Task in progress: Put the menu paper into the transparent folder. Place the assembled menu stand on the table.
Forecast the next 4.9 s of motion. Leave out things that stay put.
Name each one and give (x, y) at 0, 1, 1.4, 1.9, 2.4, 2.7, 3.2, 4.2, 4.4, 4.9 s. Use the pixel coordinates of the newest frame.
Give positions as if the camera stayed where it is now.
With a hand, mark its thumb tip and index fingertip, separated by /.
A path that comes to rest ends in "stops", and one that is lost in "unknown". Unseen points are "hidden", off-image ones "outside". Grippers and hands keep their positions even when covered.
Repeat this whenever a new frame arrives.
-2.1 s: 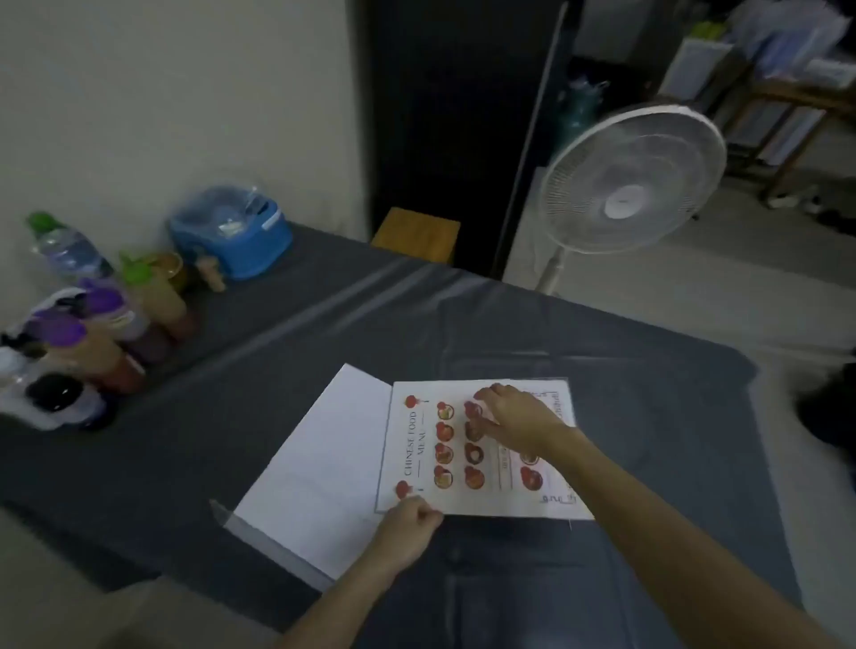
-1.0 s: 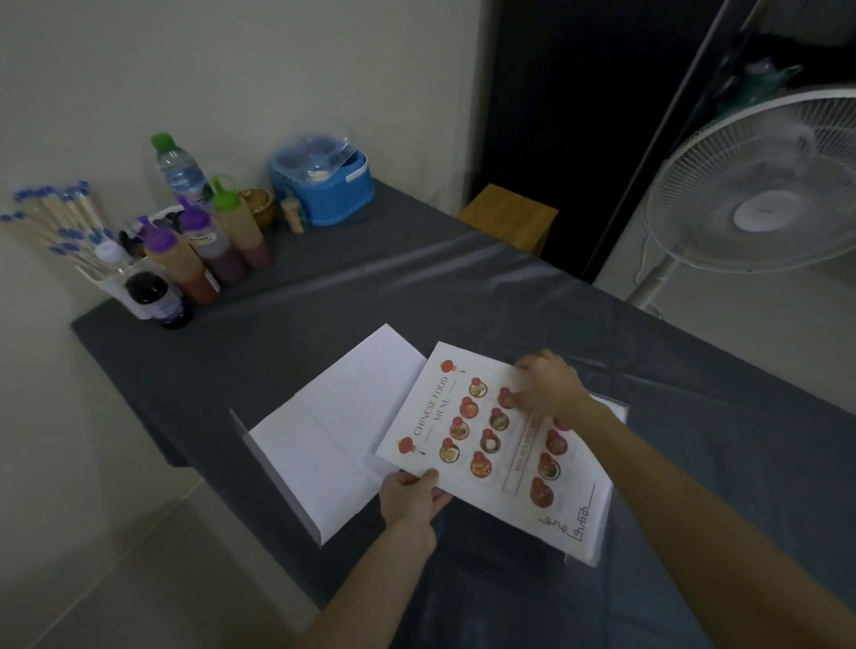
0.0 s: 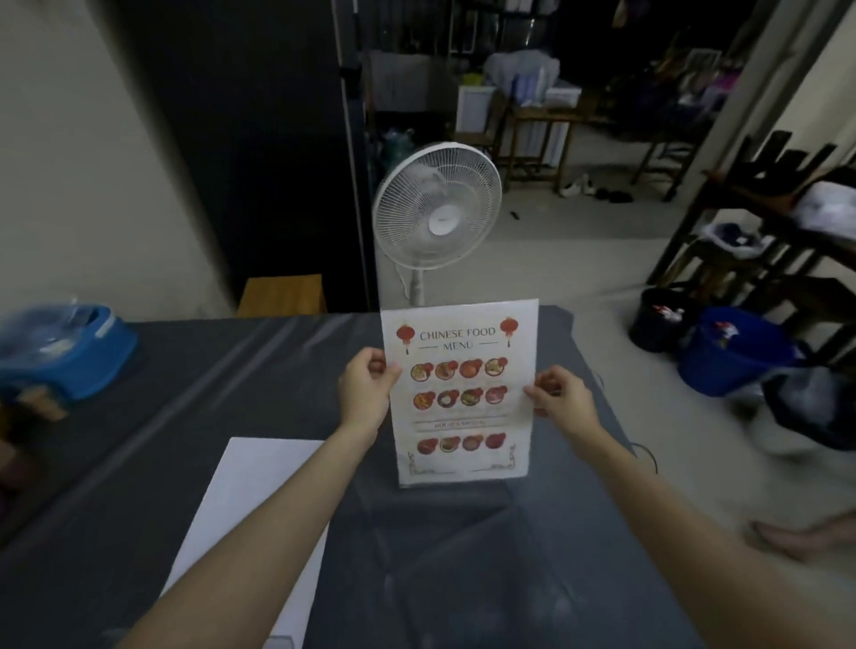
Thai food menu in clear stand: (245, 522) (245, 522) (245, 522) (245, 522) (245, 522) (259, 538) (235, 537) stops
left hand: (397, 364)/(393, 363) (395, 377)/(392, 378) (395, 385)/(392, 386) (398, 385)/(395, 388) (388, 501)/(370, 478) (333, 523)/(313, 489) (224, 532)/(218, 496) (217, 537)/(204, 506) (211, 538)/(200, 506) (206, 532)/(194, 501)
right hand: (527, 389)/(536, 391) (520, 394)/(525, 396) (519, 393)/(525, 394) (520, 394)/(525, 395) (478, 491)/(482, 470) (408, 530)/(405, 488) (300, 533)/(320, 498) (305, 542)/(314, 547) (310, 544)/(310, 553) (317, 532)/(335, 528)

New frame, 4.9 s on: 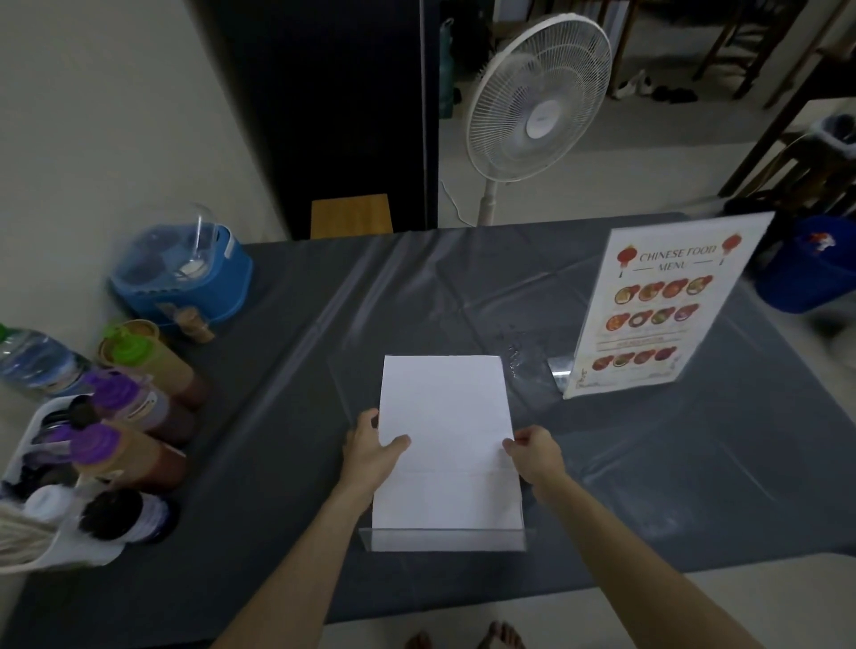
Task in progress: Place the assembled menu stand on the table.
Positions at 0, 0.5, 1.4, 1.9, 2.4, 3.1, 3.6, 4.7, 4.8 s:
Thai food menu in clear stand: (447, 444) (454, 439) (437, 419) (473, 411) (474, 358) (493, 335) stops
left hand: (411, 440)/(382, 413) (440, 447)/(415, 433) (458, 397)/(453, 388) (437, 392)/(451, 370) (400, 364)/(405, 362) (426, 327)/(424, 329) (429, 321)/(429, 317) (424, 318)/(421, 316) (422, 315)/(420, 313)
right hand: (509, 439)/(517, 437) (517, 433)/(527, 419) (465, 403)/(447, 400) (512, 404)/(504, 410) (549, 337)/(551, 324) (562, 319)/(562, 316) (563, 319)/(564, 315) (561, 307)/(562, 307) (561, 303)/(562, 303)

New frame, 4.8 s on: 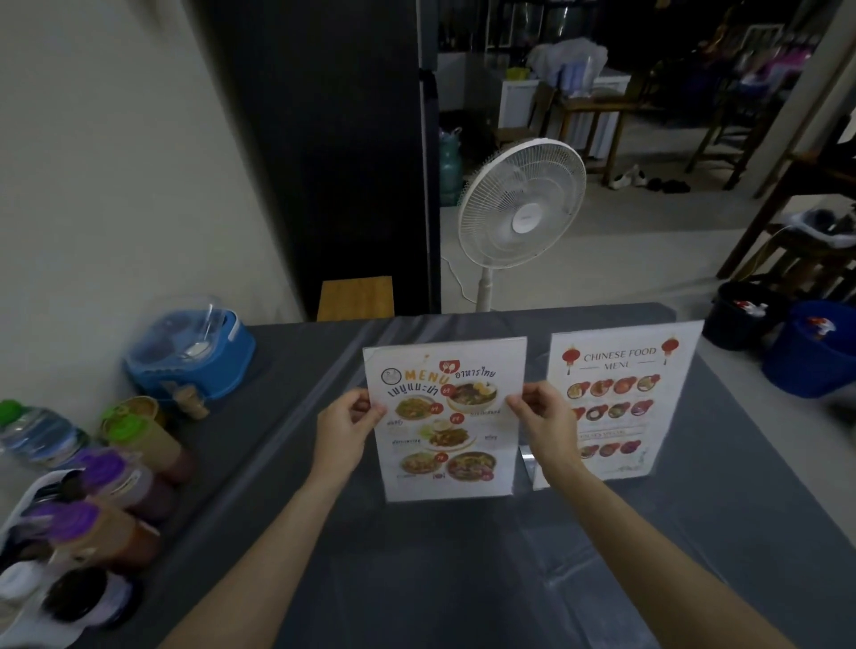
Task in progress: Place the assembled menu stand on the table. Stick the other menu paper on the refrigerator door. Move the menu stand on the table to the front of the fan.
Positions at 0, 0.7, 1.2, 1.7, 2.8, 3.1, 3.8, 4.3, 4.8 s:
Thai food menu in clear stand: (447, 424) (340, 317) (298, 300) (294, 303) (293, 302) stops
left hand: (384, 405)/(383, 403) (267, 302)/(267, 297) (234, 284)/(234, 283) (230, 291)/(235, 289) (226, 292)/(225, 292) (245, 321)/(250, 320) (449, 430)/(455, 432) (521, 439)/(521, 437) (543, 420)/(530, 410)
right hand: (512, 398)/(514, 398) (396, 287)/(396, 288) (340, 275)/(341, 276) (336, 279)/(334, 279) (336, 282)/(340, 280) (351, 303)/(352, 304) (508, 425)/(508, 425) (650, 453)/(646, 453) (689, 404)/(686, 405)

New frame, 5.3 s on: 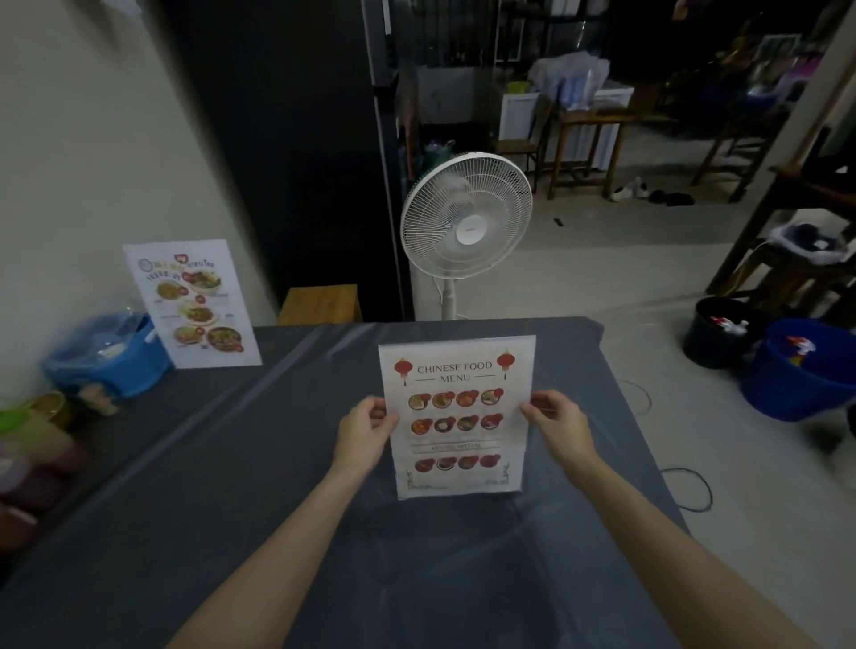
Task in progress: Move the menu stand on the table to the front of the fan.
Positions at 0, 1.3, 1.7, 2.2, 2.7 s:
Chinese food menu in clear stand: (457, 422) (523, 313) (545, 286) stops
left hand: (394, 414)/(392, 411) (472, 300)/(470, 300) (501, 277)/(498, 277) (508, 274)/(507, 273) (507, 273)/(506, 274)
right hand: (524, 406)/(526, 400) (579, 298)/(578, 298) (594, 273)/(592, 272) stops

